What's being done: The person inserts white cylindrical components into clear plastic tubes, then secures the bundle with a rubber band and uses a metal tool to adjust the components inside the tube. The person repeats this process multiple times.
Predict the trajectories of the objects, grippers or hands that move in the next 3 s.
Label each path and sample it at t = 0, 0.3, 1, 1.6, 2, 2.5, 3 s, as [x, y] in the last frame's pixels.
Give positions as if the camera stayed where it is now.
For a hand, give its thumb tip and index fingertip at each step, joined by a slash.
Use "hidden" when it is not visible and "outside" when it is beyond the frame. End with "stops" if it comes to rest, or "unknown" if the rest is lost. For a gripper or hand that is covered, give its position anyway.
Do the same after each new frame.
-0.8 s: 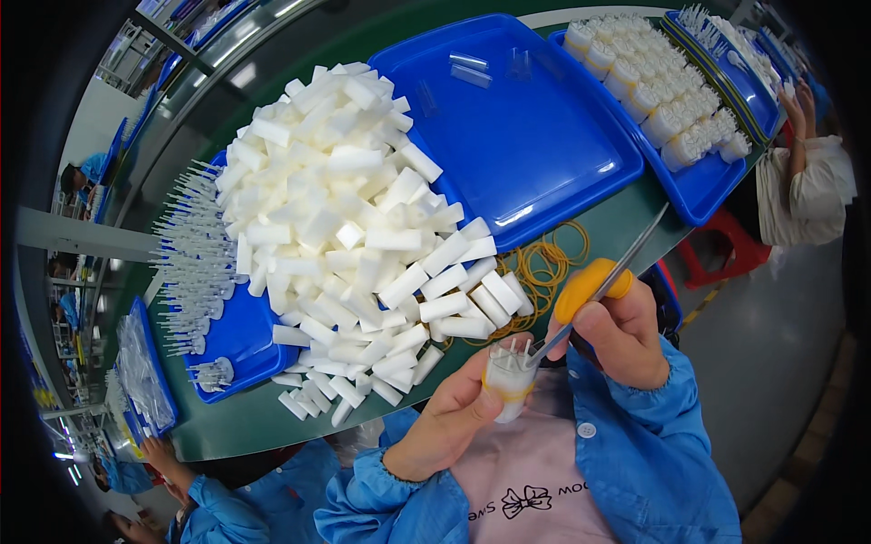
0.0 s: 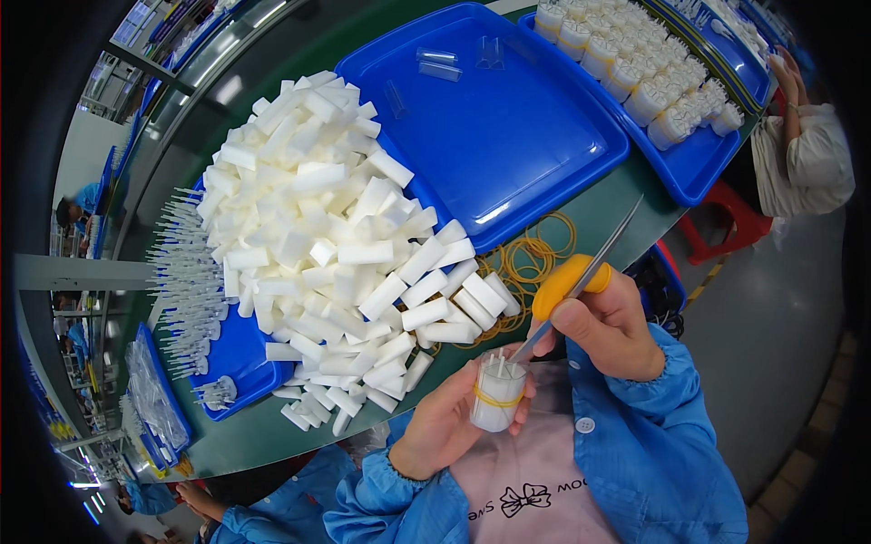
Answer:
rubber-banded bundle of clear tubes with white inserts: [497, 393] [497, 392] [499, 392] [493, 396] [483, 380] [499, 390] [502, 394]
metal tweezers: [581, 280] [581, 283] [557, 289] [582, 299] [624, 208] [603, 206] [603, 206]
left hand: [466, 356]/[524, 351] [455, 354]/[526, 343] [458, 357]/[520, 348] [455, 367]/[511, 351] [436, 351]/[504, 331] [473, 391]/[507, 342] [471, 392]/[506, 342]
right hand: [561, 308]/[541, 303] [561, 311]/[541, 305] [548, 313]/[530, 316] [556, 324]/[540, 318] [643, 211]/[643, 194] [512, 433]/[484, 347] [515, 444]/[488, 351]

